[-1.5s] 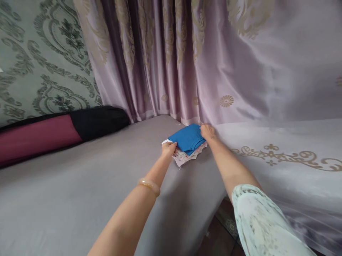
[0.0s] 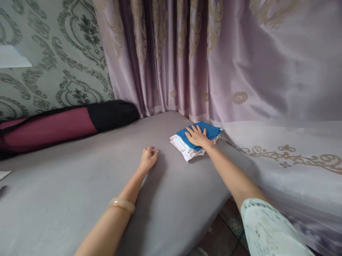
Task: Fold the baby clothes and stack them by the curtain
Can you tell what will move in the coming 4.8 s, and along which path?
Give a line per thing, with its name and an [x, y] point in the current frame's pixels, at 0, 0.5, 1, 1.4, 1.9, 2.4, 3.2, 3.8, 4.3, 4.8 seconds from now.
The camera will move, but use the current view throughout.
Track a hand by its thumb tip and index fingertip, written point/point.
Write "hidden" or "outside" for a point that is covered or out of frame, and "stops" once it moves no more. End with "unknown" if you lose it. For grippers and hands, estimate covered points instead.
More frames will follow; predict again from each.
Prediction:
left hand: [157, 151]/[155, 148] [120, 160]/[119, 157] [116, 162]/[116, 159] [116, 161]/[116, 159] [116, 161]/[116, 160] [115, 161]/[118, 161] [60, 172]/[67, 166] outside outside outside
right hand: [186, 132]/[187, 128] [182, 134]/[182, 128] [187, 127]/[187, 124] [201, 126]/[206, 126] [200, 124]/[205, 124] [138, 143]/[138, 138] [120, 161]/[119, 157] stops

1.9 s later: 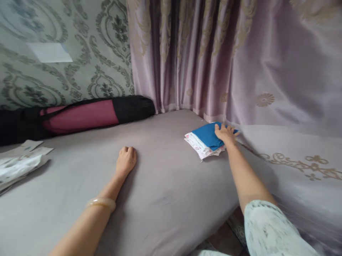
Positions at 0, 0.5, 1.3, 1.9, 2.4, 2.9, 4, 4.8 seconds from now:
white printed baby top with ties: [19, 168] [19, 168] [19, 168] outside outside outside [83, 153] [110, 154]
left hand: [135, 151]/[135, 150] [134, 150]/[136, 151] [90, 154]/[95, 150] outside outside [4, 130]/[8, 136] [120, 134]/[131, 137] [135, 155]/[140, 143]
right hand: [217, 125]/[222, 125] [156, 136]/[155, 132] [138, 151]/[137, 147] [138, 151]/[137, 147] [138, 151]/[137, 148] [138, 151]/[137, 148] [148, 128]/[145, 126] [158, 134]/[156, 134]

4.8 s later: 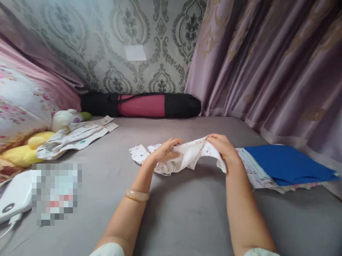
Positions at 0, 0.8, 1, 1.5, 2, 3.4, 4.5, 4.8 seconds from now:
white printed baby top with ties: [181, 155] [182, 157] [183, 158] [178, 156] [176, 155] [173, 149] [167, 127] [165, 131]
left hand: [179, 154]/[185, 144] [187, 147]/[187, 148] [188, 149]/[189, 149] [171, 144]/[171, 146] [163, 154]/[164, 150] [152, 132]/[149, 133] [145, 105]/[142, 105] [141, 99]/[140, 104]
right hand: [206, 140]/[204, 140] [208, 151]/[204, 151] [197, 150]/[191, 145] [193, 142]/[191, 143] [193, 141]/[194, 143] [194, 133]/[195, 132] [193, 105]/[192, 109] [190, 104]/[191, 109]

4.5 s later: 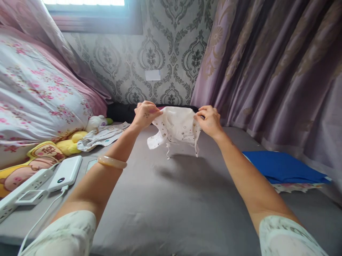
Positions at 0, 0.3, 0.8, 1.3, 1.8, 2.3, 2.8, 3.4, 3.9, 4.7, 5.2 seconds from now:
white printed baby top with ties: [177, 127] [176, 130] [175, 127] [177, 131] [178, 139] [175, 167] [175, 171] [174, 160] [174, 158] [174, 155] [174, 154]
left hand: [162, 111]/[160, 112] [160, 108]/[158, 111] [159, 108]/[157, 110] [160, 111]/[160, 113] [158, 114]/[157, 116] [160, 137]/[157, 141] [162, 145]/[162, 147] [164, 137]/[163, 138] [166, 137]/[164, 138] [140, 146]/[138, 148] [159, 142]/[159, 144]
right hand: [196, 113]/[196, 116] [194, 112]/[194, 116] [194, 112]/[194, 115] [195, 114]/[193, 117] [197, 118]/[194, 121] [190, 139]/[190, 143] [186, 146]/[186, 149] [184, 140]/[185, 142] [183, 138]/[183, 139] [209, 155]/[211, 158] [208, 160]/[209, 160]

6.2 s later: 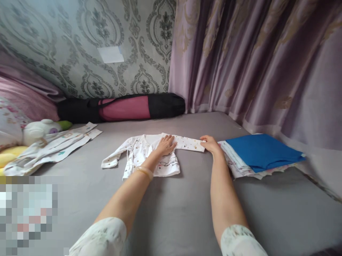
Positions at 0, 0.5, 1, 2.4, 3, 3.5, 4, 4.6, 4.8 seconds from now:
right hand: [202, 144]/[199, 139] [193, 138]/[191, 135] [172, 141]/[173, 136] [172, 137]/[174, 133] [137, 138]/[137, 135] [131, 143]/[130, 141] [132, 144]/[130, 141] [129, 146]/[130, 140] [125, 147]/[130, 139]

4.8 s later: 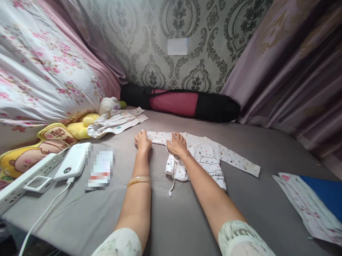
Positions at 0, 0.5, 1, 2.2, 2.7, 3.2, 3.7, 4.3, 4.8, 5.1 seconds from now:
left hand: [148, 141]/[147, 132] [167, 136]/[168, 131] [150, 139]/[151, 135] [186, 158]/[188, 160] [191, 174]/[186, 170] [185, 170]/[184, 172] [193, 165]/[193, 167] [200, 187]/[198, 193] [173, 167]/[172, 168] [175, 176]/[172, 168]
right hand: [168, 141]/[172, 134] [168, 141]/[172, 134] [168, 140]/[172, 134] [193, 178]/[191, 172] [201, 163]/[199, 162] [198, 159]/[195, 158] [197, 157]/[193, 153] [191, 162]/[186, 158] [200, 163]/[200, 166] [217, 172]/[217, 169]

